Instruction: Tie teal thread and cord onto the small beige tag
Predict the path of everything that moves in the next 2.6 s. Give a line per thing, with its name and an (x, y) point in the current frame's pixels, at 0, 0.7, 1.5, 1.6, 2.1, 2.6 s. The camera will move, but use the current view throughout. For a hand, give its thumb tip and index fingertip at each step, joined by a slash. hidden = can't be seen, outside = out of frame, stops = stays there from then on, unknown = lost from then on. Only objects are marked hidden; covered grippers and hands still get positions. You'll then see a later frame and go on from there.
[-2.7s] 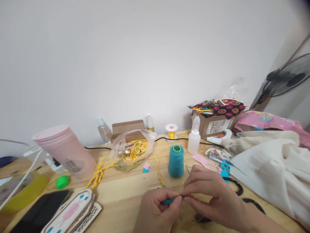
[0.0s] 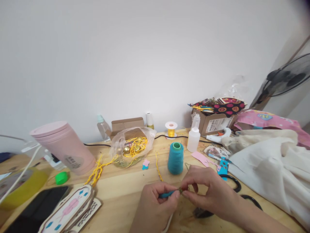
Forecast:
olive green cord: (181, 191) (179, 188) (181, 189) (182, 190) (180, 190) (181, 185)
left hand: (180, 192)/(184, 197) (183, 191)/(182, 195) (180, 191)/(185, 194) (180, 192)/(184, 196) (180, 190)/(181, 199) (179, 184)/(179, 189)
right hand: (186, 190)/(180, 193) (183, 187)/(178, 190) (187, 185)/(183, 191) (188, 182)/(186, 189) (185, 185)/(181, 192) (185, 186)/(177, 180)

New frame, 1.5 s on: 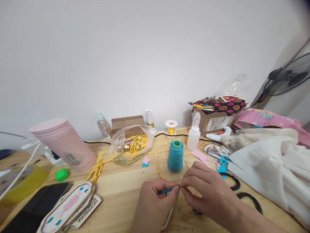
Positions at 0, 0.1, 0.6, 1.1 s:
left hand: (180, 188)/(184, 192) (180, 189)/(184, 193) (179, 188)/(181, 196) (179, 182)/(179, 186)
right hand: (186, 183)/(183, 189) (188, 180)/(186, 186) (185, 182)/(181, 189) (185, 183)/(177, 178)

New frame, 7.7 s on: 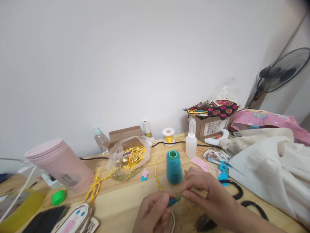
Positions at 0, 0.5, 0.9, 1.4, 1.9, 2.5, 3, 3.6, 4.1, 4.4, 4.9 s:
small teal thread tassel: (172, 203) (170, 230) hidden hidden hidden (156, 228) (157, 229) (157, 229) outside stops
olive green cord: (180, 197) (180, 203) (180, 196) (176, 193) (174, 191) (169, 193) (170, 203) (168, 196) (171, 196) stops
large black scissors: (228, 206) (228, 206) (228, 206) (228, 206) (228, 206) (230, 219) (254, 216) (209, 197) (201, 194) stops
left hand: (169, 194)/(176, 198) (180, 201)/(183, 219) (179, 200)/(180, 207) (177, 196)/(178, 204) (174, 193)/(174, 203) (165, 194)/(166, 189) (169, 199)/(170, 197) (170, 197)/(172, 192) (172, 198)/(176, 204) (174, 200)/(179, 209) (175, 199)/(180, 211)
right hand: (181, 192)/(182, 199) (184, 197)/(184, 204) (183, 189)/(180, 188) (185, 196)/(182, 199) (251, 229)/(225, 214) (266, 230)/(230, 218) outside/(226, 196) (210, 200)/(198, 186) (204, 194)/(192, 181) (204, 195)/(189, 183) (203, 195)/(191, 185)

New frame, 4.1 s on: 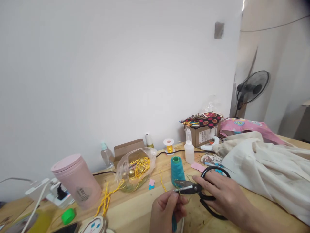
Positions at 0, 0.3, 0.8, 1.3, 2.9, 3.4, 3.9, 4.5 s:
small teal thread tassel: (174, 223) (175, 224) (175, 223) (174, 223) hidden hidden hidden (186, 208)
olive green cord: (179, 190) (179, 190) (179, 189) (178, 187) (190, 196) (187, 193) (187, 194) (188, 199)
large black scissors: (203, 190) (202, 190) (202, 191) (212, 185) (199, 178) (197, 183) (200, 182) (209, 202)
left hand: (180, 190)/(184, 196) (183, 191)/(186, 200) (183, 191)/(187, 202) (181, 189)/(183, 191) unknown
right hand: (205, 189)/(194, 178) (205, 190)/(192, 180) (204, 190)/(194, 182) (208, 182)/(202, 174) (189, 188)/(185, 180) (190, 198)/(185, 185) (190, 192)/(186, 183) (189, 194)/(184, 184)

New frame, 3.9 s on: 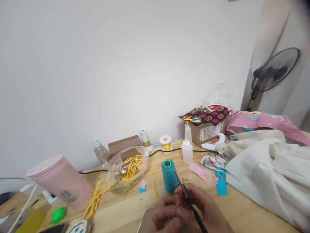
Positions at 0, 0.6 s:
olive green cord: (176, 211) (175, 221)
large black scissors: (190, 204) (196, 225)
left hand: (182, 218)/(188, 217) (171, 223)/(182, 216)

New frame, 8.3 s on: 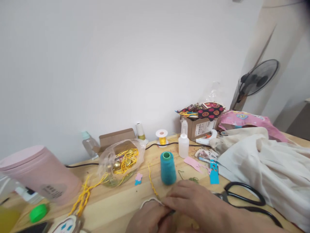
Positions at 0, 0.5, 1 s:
olive green cord: hidden (165, 202) (156, 196)
right hand: (180, 231)/(169, 208) (167, 202)/(172, 225) (169, 210)/(166, 231)

